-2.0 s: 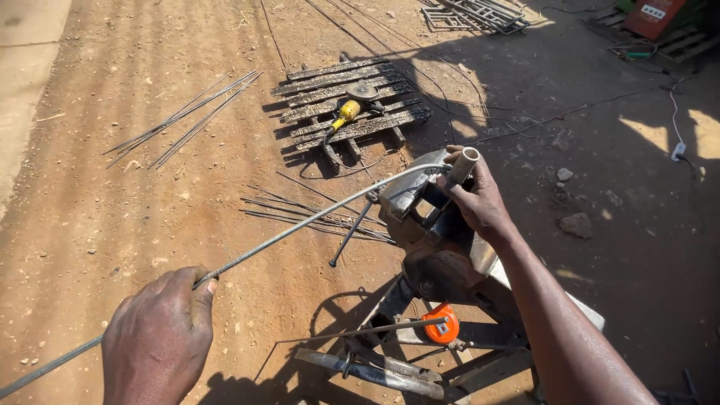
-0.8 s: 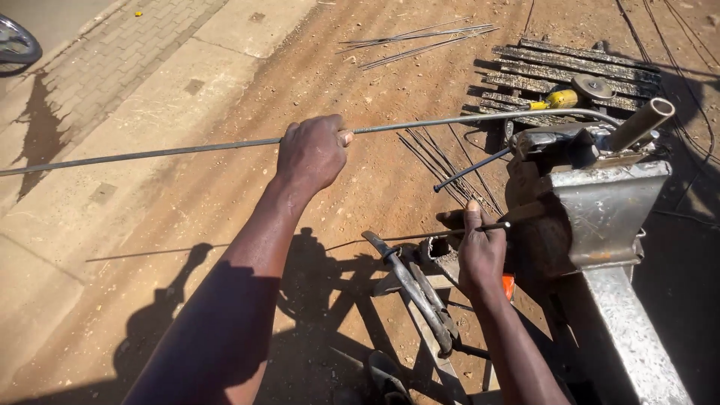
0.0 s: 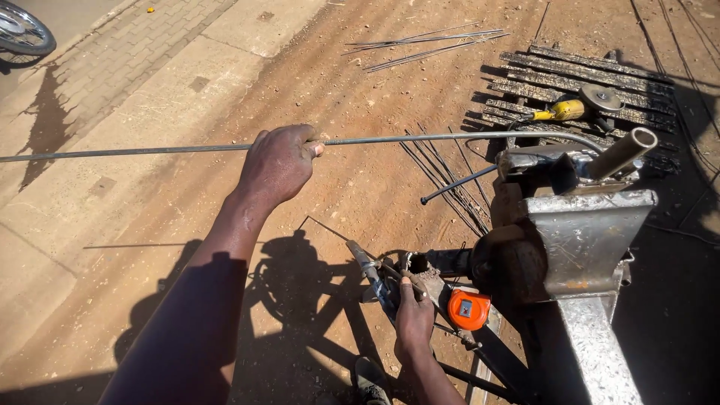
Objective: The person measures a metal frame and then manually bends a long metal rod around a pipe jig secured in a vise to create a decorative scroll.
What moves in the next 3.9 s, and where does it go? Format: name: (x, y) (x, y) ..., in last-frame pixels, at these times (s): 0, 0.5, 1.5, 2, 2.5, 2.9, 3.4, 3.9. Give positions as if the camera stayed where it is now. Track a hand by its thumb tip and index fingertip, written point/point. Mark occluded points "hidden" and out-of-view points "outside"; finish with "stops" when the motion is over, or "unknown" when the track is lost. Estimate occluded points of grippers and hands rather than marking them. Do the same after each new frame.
long metal rod: (338, 142) (352, 144) (367, 132) (374, 141) (375, 153) (380, 162) (374, 170) (376, 203)
left hand: (318, 148)/(304, 158) (323, 144)/(309, 164) (308, 119)/(299, 140) (313, 137)/(304, 160) (313, 158)/(302, 175) (318, 174)/(302, 198) (315, 189)/(307, 202) (318, 241)/(306, 241)
right hand: (409, 283)/(402, 275) (625, 201)/(661, 169) (617, 175)/(607, 137) (626, 180)/(609, 136) (578, 167)/(596, 140) stops

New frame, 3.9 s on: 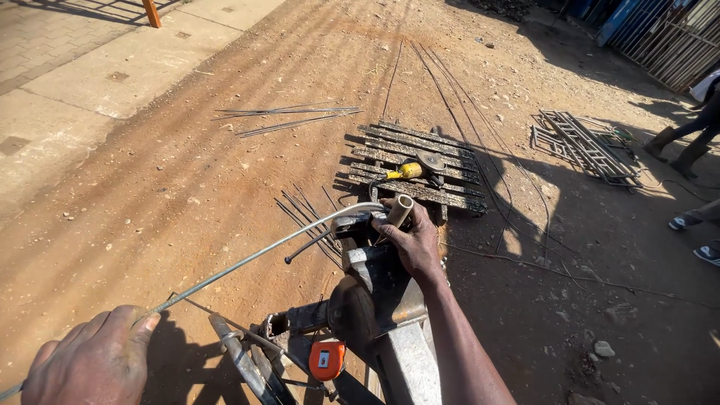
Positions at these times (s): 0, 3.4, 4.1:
long metal rod: (219, 273) hidden (214, 349)
right hand: (376, 226)/(385, 203) (370, 227)/(369, 210) (376, 237)/(361, 202)

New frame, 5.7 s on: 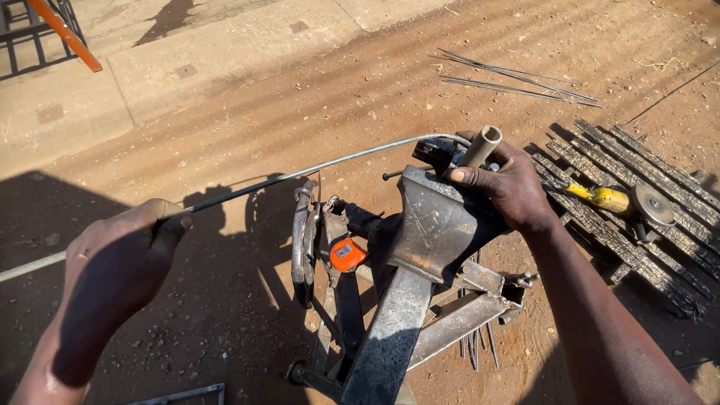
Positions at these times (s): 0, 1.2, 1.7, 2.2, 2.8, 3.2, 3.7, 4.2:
long metal rod: (248, 190) hidden hidden (286, 221) (259, 278) (280, 303) (298, 320) (313, 334)
right hand: (451, 176)/(455, 141) (436, 175)/(437, 166) unknown

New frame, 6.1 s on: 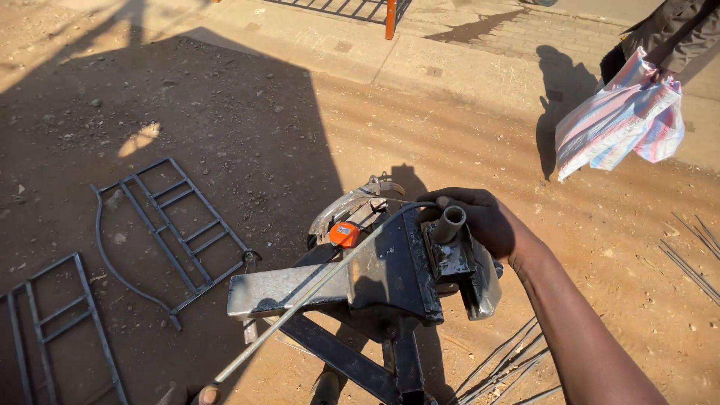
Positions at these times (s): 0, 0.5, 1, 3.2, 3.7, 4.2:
long metal rod: hidden (260, 319) (262, 326) (334, 396) hidden hidden
right hand: (436, 198)/(416, 195) (462, 208)/(419, 197) (448, 206)/(421, 209) (448, 228)/(415, 202) (438, 228)/(401, 193) (441, 228)/(399, 205)

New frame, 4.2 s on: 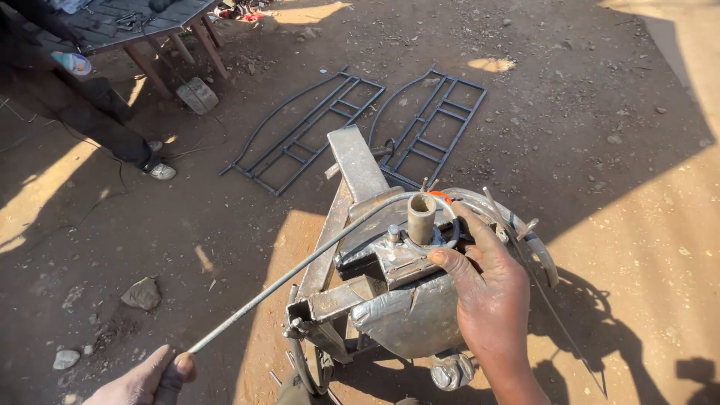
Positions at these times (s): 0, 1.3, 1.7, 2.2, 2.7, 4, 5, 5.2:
long metal rod: hidden (233, 342) outside outside outside outside outside outside
right hand: (436, 248)/(457, 205) (406, 191)/(393, 206) (408, 188)/(398, 205) (405, 191)/(392, 205) (409, 191)/(396, 206) (410, 180)/(393, 196) (382, 196)/(372, 214) (379, 196)/(372, 212)

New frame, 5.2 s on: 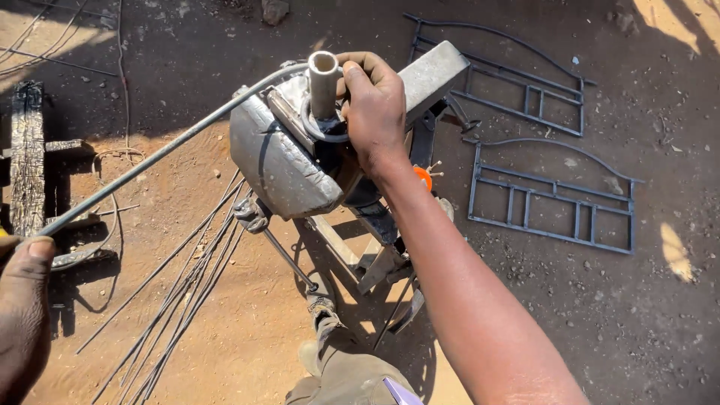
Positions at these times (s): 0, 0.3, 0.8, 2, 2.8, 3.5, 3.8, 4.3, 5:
long metal rod: (146, 163) (132, 173) (129, 178) (124, 189) (143, 183) (135, 190) (144, 213) (145, 259) (207, 246)
short thin metal rod: (391, 315) (391, 315) (391, 315) (444, 268) (434, 262) (409, 256) stops
right hand: (350, 69)/(332, 69) (343, 63)/(335, 76) (445, 145)/(438, 131) (506, 231)/(496, 225) (513, 170)/(503, 167) (365, 30)/(315, 27) (360, 32)/(325, 16) (355, 36)/(323, 21) (338, 39)/(296, 47)

